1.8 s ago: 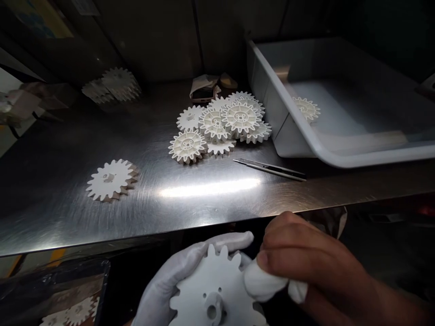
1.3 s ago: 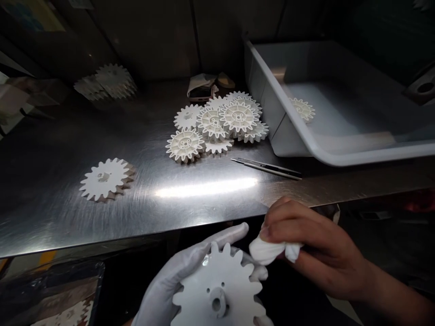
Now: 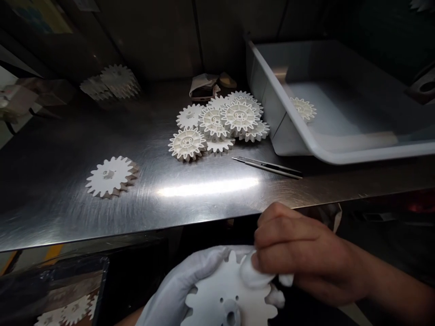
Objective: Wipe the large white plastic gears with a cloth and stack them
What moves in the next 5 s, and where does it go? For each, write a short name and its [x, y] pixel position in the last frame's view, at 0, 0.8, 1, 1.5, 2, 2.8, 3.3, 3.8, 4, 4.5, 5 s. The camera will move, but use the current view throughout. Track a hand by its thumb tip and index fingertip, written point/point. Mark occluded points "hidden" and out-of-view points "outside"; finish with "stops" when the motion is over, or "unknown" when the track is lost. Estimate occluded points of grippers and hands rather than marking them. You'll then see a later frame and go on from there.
large white plastic gear: [230, 313] [227, 303] [226, 302] [218, 288] [211, 283] [207, 272] [207, 274] [209, 275] [210, 275] [207, 264] [206, 251]
crumpled white cloth: [261, 274] [287, 243] [288, 249] [298, 249] [273, 261] [273, 253] [276, 241] [266, 240] [264, 248] [280, 242] [263, 247]
left hand: [227, 254]/[251, 265] [216, 243]/[244, 234] [219, 237]/[246, 230] [207, 231]/[235, 220] [197, 230]/[212, 205] [188, 230]/[213, 208] [207, 225]/[227, 214] unknown
right hand: [285, 275]/[256, 276] [290, 246]/[282, 253] [284, 266]/[278, 256] [292, 260]/[289, 260] [292, 256]/[265, 249] [283, 254]/[265, 243] [282, 247]/[267, 236] [283, 245]/[259, 234] [283, 253]/[263, 243] [281, 244]/[272, 229] [276, 250]/[253, 241]

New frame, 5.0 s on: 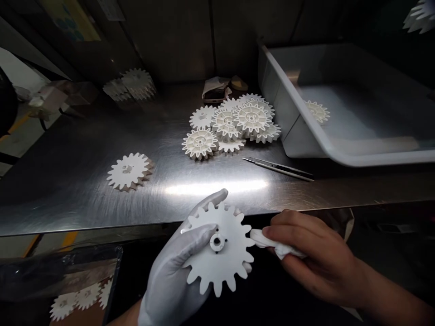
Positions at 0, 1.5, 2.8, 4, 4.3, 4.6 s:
large white plastic gear: [217, 244] [226, 262] [225, 248] [231, 261] [235, 286] [242, 302]
crumpled white cloth: [273, 243] hidden hidden [270, 259] [285, 238] [275, 263]
left hand: [212, 228]/[208, 191] [204, 205]/[254, 203] [195, 189]/[264, 216] unknown

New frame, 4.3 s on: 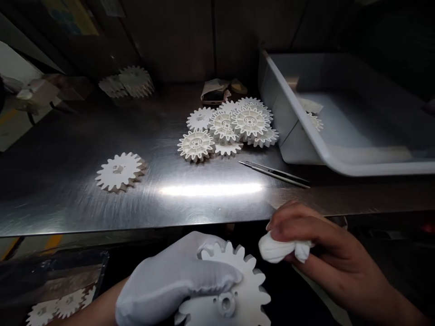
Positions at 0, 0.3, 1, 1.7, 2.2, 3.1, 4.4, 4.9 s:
large white plastic gear: [226, 302] [232, 320] [233, 325] [232, 321] [231, 318] [236, 318] outside outside
crumpled white cloth: [281, 249] [270, 278] [286, 286] [286, 252] [283, 280] [292, 279] [269, 310] [267, 258]
left hand: [244, 277]/[234, 288] [255, 301]/[238, 299] [256, 303]/[245, 305] [252, 298]/[245, 294] [257, 293]/[248, 300] [262, 302]/[247, 306] [265, 313]/[244, 313] [263, 313]/[252, 314]
right hand: [289, 248]/[276, 241] [286, 272]/[259, 276] [297, 279]/[278, 277] [283, 257]/[272, 252] [304, 282]/[283, 274] [303, 272]/[285, 267] [304, 299]/[270, 298] [282, 254]/[263, 260]

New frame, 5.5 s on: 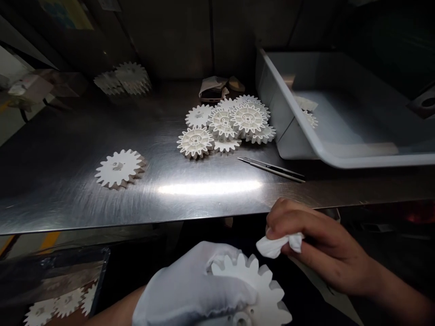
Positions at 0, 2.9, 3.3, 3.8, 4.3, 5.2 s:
large white plastic gear: [243, 315] [122, 150] stops
large white plastic gear: [195, 140] [199, 232] [223, 282] [235, 306] [234, 308] [232, 312]
crumpled white cloth: [277, 244] [273, 197] [279, 234] [248, 300] [260, 284] [278, 243]
left hand: [260, 300]/[246, 300] [199, 216]/[216, 221] [229, 257]/[237, 254] [249, 293]/[241, 297] unknown
right hand: [283, 248]/[266, 247] [270, 208]/[268, 194] [280, 239]/[273, 228] [275, 293]/[257, 297] [278, 292]/[259, 282] [282, 244]/[266, 242]

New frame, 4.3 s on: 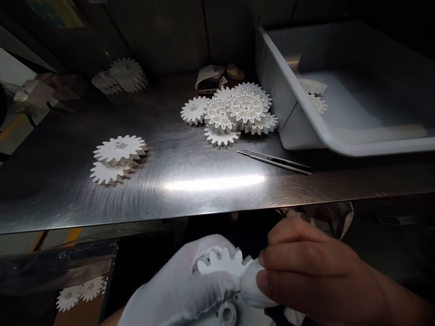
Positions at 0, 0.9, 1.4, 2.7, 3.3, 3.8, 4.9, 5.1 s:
large white plastic gear: [227, 311] [226, 314] [229, 320] outside [242, 325] outside outside [234, 324]
crumpled white cloth: [256, 287] [276, 242] [272, 246] [274, 260] [280, 244] [273, 268] [297, 248] [291, 249]
right hand: [275, 296]/[254, 286] [281, 243]/[263, 242] [286, 245]/[261, 247] [287, 254]/[265, 257] [289, 238]/[272, 241] [282, 259]/[261, 262] [298, 253]/[288, 235] [297, 251]/[280, 237]

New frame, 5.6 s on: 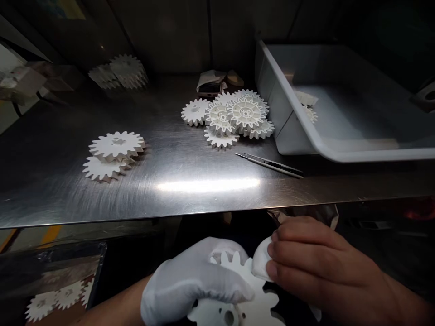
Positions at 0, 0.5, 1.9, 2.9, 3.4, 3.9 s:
large white plastic gear: [233, 312] [233, 311] [245, 317] [243, 318] [228, 267] [225, 257]
crumpled white cloth: [264, 260] [281, 240] [296, 242] [268, 248] [288, 221] [275, 227]
right hand: [296, 280]/[268, 273] [286, 242]/[273, 236] [296, 236]/[294, 249] [274, 243]/[262, 248] [289, 226]/[281, 214] [283, 231]/[266, 223]

